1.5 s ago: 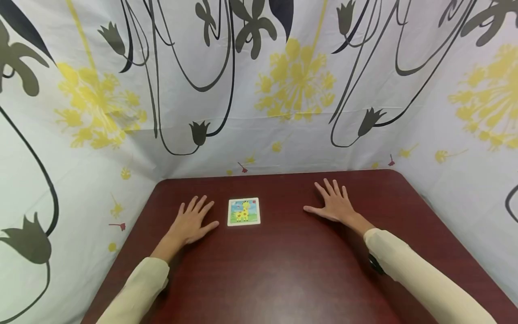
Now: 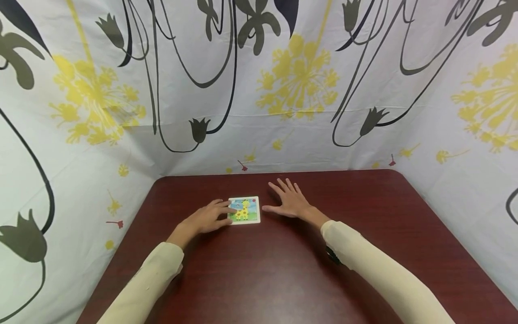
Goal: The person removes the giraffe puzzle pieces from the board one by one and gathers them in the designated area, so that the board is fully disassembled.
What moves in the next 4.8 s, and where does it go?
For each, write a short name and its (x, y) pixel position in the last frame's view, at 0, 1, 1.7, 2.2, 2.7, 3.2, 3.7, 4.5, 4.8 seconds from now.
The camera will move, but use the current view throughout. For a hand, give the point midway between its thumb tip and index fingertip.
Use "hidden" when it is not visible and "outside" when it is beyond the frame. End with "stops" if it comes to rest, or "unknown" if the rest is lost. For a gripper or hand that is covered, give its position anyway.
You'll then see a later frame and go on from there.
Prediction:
right hand: (272, 195) (248, 199) (241, 202) stops

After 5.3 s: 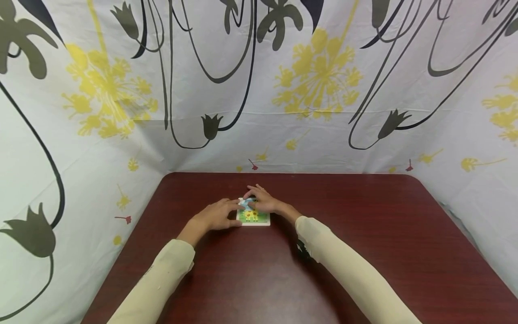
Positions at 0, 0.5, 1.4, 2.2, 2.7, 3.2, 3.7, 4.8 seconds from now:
light blue sky corner puzzle piece: (244, 203) (244, 203) (244, 203) (245, 202) (254, 196) (272, 197) (277, 197) (277, 198)
right hand: (251, 202) (251, 202) (250, 201) (252, 198) (261, 193) (278, 194) stops

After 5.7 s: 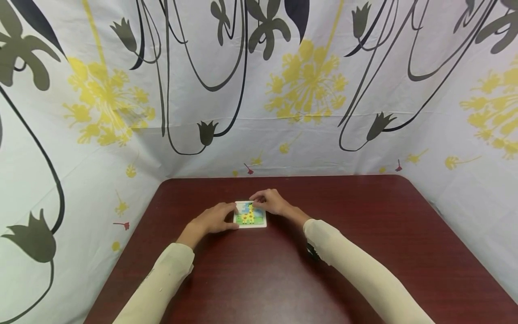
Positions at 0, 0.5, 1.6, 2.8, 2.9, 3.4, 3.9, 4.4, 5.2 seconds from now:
blue puzzle piece with yellow giraffe head: (250, 207) (247, 207) (248, 206) (273, 195) (275, 195) (284, 198) stops
right hand: (256, 203) (250, 206) (251, 205) (279, 194) (280, 193) (290, 196) (291, 197) (291, 197) (275, 200)

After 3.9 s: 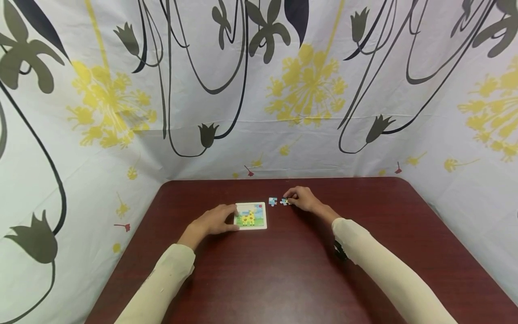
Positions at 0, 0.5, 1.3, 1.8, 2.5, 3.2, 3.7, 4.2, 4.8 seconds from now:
blue corner puzzle piece with red mark: (259, 208) (259, 208) (259, 208) (259, 208) (258, 208) (257, 206) (271, 200) (293, 195) (301, 201)
right hand: (291, 199) (291, 199) (275, 201) (262, 209) (260, 212) (261, 204) (274, 195) (297, 192) (306, 197)

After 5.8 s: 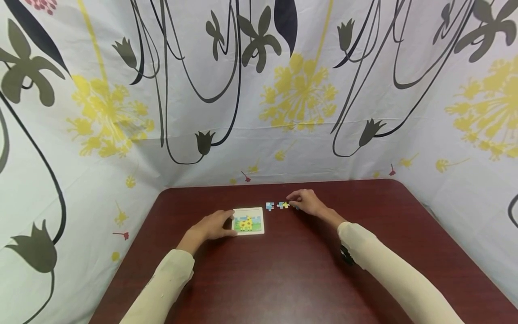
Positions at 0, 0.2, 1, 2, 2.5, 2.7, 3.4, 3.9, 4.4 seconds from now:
blue and green edge puzzle piece: (239, 221) (239, 221) (239, 221) (239, 221) (239, 220) (238, 220) (241, 217) (256, 213) (276, 211)
right hand: (293, 201) (286, 203) (259, 213) (245, 221) (246, 218) (246, 218) (250, 215) (264, 210) (285, 209)

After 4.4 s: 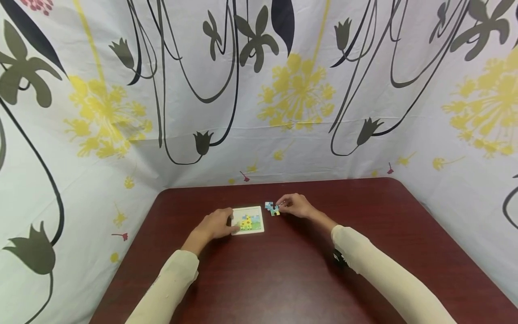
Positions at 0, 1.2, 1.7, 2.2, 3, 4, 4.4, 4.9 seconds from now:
yellow giraffe body puzzle piece: (248, 221) (248, 221) (248, 221) (247, 220) (247, 218) (275, 213) (283, 213) (283, 214)
right hand: (283, 208) (268, 212) (255, 215) (251, 218) (251, 213) (281, 205) (288, 207) (288, 208)

